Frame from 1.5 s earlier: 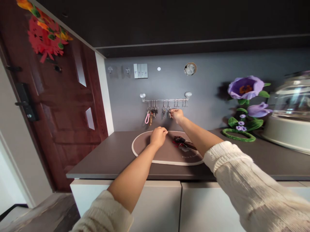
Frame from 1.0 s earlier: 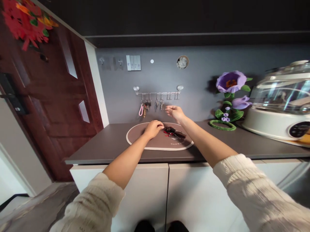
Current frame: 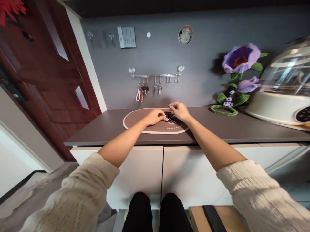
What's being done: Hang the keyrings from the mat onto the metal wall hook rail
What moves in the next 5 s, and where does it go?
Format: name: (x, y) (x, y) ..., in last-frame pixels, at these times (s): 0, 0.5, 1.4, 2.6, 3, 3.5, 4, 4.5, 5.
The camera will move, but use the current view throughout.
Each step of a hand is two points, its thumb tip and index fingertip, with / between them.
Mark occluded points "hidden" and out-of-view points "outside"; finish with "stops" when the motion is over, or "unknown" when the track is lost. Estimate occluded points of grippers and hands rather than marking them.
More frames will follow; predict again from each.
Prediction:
keyring with red strap: (167, 119) (165, 116) (162, 113) (162, 107) (160, 104) (165, 88) (168, 87) (166, 88) (168, 92)
left hand: (165, 117)/(166, 119) (163, 110)/(162, 112) (161, 105)/(160, 105) (162, 101)/(162, 102) (159, 99)/(159, 99) (158, 100)/(159, 105) (158, 101)/(159, 107) stops
right hand: (169, 107)/(168, 107) (167, 108)/(166, 107) (163, 107)/(162, 106) (163, 100)/(162, 101) (161, 96)/(161, 98) (166, 84)/(166, 86) (169, 82)/(169, 82) (169, 83)/(169, 82) (169, 86)/(169, 86)

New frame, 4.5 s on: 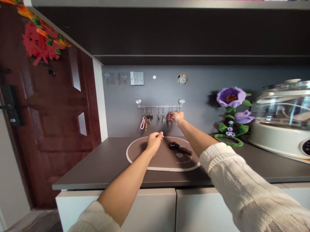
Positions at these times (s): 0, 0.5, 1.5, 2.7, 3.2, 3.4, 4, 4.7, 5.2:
keyring with brown leather strap: (179, 148) (179, 148) (181, 149) (178, 147) (176, 147) (174, 145) (175, 144) (175, 140) (175, 135)
left hand: (163, 132)/(164, 138) (162, 133)/(163, 137) (171, 142)/(172, 143) (169, 136)/(170, 138) (170, 131)/(168, 133) (170, 131)/(168, 132) (172, 132)/(170, 132) (174, 133)/(172, 133) (170, 131)/(170, 131)
right hand: (171, 113)/(172, 112) (171, 116)/(171, 116) (177, 135)/(178, 136) (174, 138)/(175, 139) (175, 136)/(175, 136) (176, 134)/(174, 134) (175, 135)/(174, 135) (178, 129)/(177, 131) (179, 121)/(179, 123)

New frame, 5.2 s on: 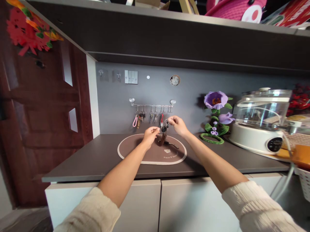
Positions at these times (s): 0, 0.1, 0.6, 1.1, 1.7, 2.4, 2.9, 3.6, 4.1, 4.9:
keyring with brown leather strap: (164, 132) (164, 131) (168, 120) (166, 120) (164, 120) stops
black key on ring with cord: (170, 144) (170, 144) (170, 144) (170, 144) (170, 144) (170, 144) (170, 144) (167, 143) (167, 144) (166, 140)
left hand: (160, 129)/(160, 129) (160, 129)/(159, 129) (160, 129)/(160, 131) (159, 130)/(159, 131) (160, 129)/(159, 131) (157, 129)/(157, 130) (158, 130)/(157, 131) (160, 136)/(160, 137) (160, 136)/(159, 137) (164, 136)/(161, 137)
right hand: (168, 119)/(169, 121) (168, 117)/(169, 119) (171, 108)/(171, 109) (169, 110)/(168, 111) (168, 111)/(166, 112) (168, 114)/(166, 114) (168, 117)/(167, 117) (166, 144)/(166, 142) (167, 142)/(166, 143) (165, 133)/(169, 138)

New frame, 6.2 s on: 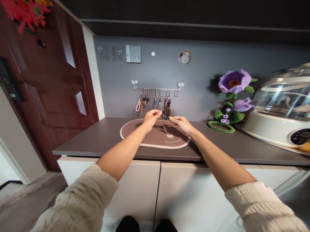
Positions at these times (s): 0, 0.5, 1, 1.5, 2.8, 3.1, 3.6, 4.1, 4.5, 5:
black key on ring with cord: (165, 117) (167, 120) (170, 118) (177, 106) hidden (175, 104) stops
left hand: (163, 112)/(162, 113) (166, 114)/(165, 116) (167, 115)/(166, 115) (164, 115)/(163, 119) (161, 115)/(161, 120) (161, 115)/(161, 119) (161, 115)/(160, 119) (159, 116)/(159, 119) (159, 117)/(159, 120) (160, 121)/(160, 121)
right hand: (169, 118)/(170, 122) (170, 117)/(169, 117) (172, 114)/(172, 116) (178, 100)/(179, 105) unknown

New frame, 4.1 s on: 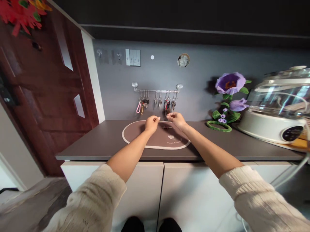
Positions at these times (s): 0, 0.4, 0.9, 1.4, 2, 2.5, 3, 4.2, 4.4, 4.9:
keyring with orange-red tag: (167, 127) (166, 127) (165, 127) (166, 123) (167, 123) (164, 123) (165, 123) (182, 100) (180, 100) (179, 102)
left hand: (160, 118)/(160, 121) (159, 119)/(160, 121) (161, 122)/(161, 123) (163, 123)/(163, 124) (160, 120)/(162, 121) (160, 118)/(161, 119) (163, 118)/(163, 119) (165, 120)/(165, 123) stops
right hand: (167, 117)/(167, 117) (167, 130)/(165, 127) (167, 125)/(165, 126) (167, 120)/(164, 121) (167, 118)/(165, 118) (164, 121)/(164, 120) (165, 119)/(165, 120) (181, 100)/(182, 99) (180, 99)/(180, 97) (178, 102)/(179, 101)

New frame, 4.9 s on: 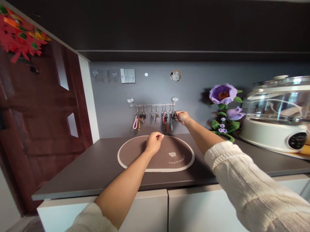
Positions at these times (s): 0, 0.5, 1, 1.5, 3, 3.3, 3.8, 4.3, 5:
key bunch with pink loop and gold charm: (139, 120) (139, 120) (139, 120) (139, 120) (142, 117) (140, 111) (139, 133) (144, 144) (144, 144)
small silver keyring: (152, 116) (152, 116) (152, 116) (152, 116) (152, 116) (152, 116) (152, 116) (152, 116) (154, 108)
silver keyring with several keys: (157, 117) (157, 117) (157, 117) (157, 117) (157, 117) (157, 117) (157, 117) (157, 117) (159, 107)
keyring with red strap: (163, 119) (163, 119) (163, 119) (163, 119) (164, 118) (166, 115) (168, 130) (166, 145) (166, 145)
keyring with brown leather strap: (166, 122) (166, 122) (166, 122) (166, 122) (166, 122) (167, 118) (175, 137) (178, 148) (178, 148)
black key on ring with cord: (171, 117) (171, 117) (171, 117) (171, 117) (170, 115) (171, 109) (167, 126) (169, 141) (169, 141)
keyring with orange-red tag: (176, 116) (175, 116) (175, 116) (175, 116) (173, 114) (174, 109) (165, 128) (161, 140) (161, 140)
left hand: (163, 135)/(163, 138) (160, 134)/(161, 137) (155, 141)/(143, 120) (143, 159)/(126, 133) (147, 114)/(140, 114) (145, 109)/(136, 107) (150, 131)/(146, 133) (147, 143)/(144, 135) (151, 151)/(149, 138)
right hand: (175, 115)/(176, 114) (178, 119)/(179, 119) (168, 134)/(172, 120) (167, 152)/(178, 128) (164, 114)/(174, 111) (166, 109)/(175, 105) (163, 129)/(164, 124) (158, 127)/(162, 122) (157, 106)/(157, 106)

